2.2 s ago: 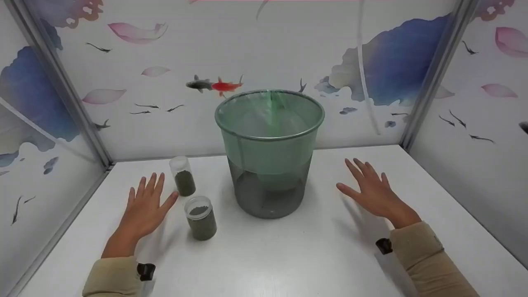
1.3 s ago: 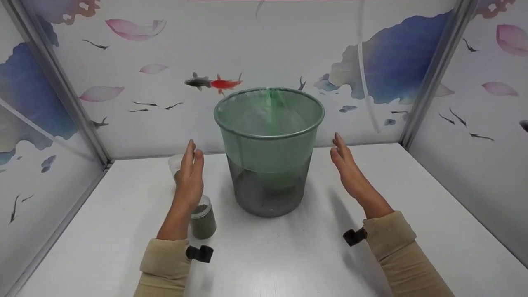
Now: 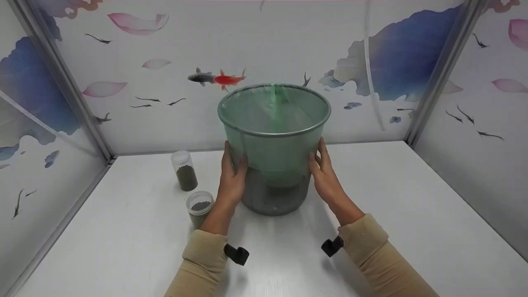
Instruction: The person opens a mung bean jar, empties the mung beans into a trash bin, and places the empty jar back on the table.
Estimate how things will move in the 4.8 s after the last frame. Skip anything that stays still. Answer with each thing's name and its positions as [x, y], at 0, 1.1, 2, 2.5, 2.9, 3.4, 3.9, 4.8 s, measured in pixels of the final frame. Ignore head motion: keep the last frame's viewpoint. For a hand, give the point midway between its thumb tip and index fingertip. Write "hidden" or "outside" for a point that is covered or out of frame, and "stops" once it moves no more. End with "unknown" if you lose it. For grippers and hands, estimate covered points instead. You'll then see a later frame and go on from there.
mesh trash bin with green liner: [274, 148] [274, 156] stops
wide clear jar of mung beans: [200, 212] [200, 212] [200, 212] [200, 212] [200, 212] [204, 217] [204, 218] [251, 241]
translucent round jar lid: [200, 202] [200, 202] [200, 202] [200, 202] [200, 202] [200, 204] [201, 206] [250, 227]
left hand: [239, 148] [237, 156] [237, 160] [232, 159] [204, 170] [212, 200] [216, 206] [264, 230]
right hand: [320, 146] [318, 157] [321, 162] stops

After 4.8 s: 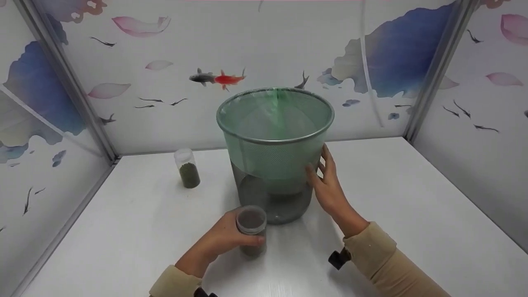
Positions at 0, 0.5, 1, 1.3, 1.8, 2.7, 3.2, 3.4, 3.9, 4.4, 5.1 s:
wide clear jar of mung beans: [252, 233] [270, 241] stops
translucent round jar lid: [251, 219] [269, 229] stops
left hand: [265, 223] [284, 232] stops
right hand: [319, 154] [320, 155] [319, 155] [330, 151] [300, 190] [264, 222] [264, 227] stops

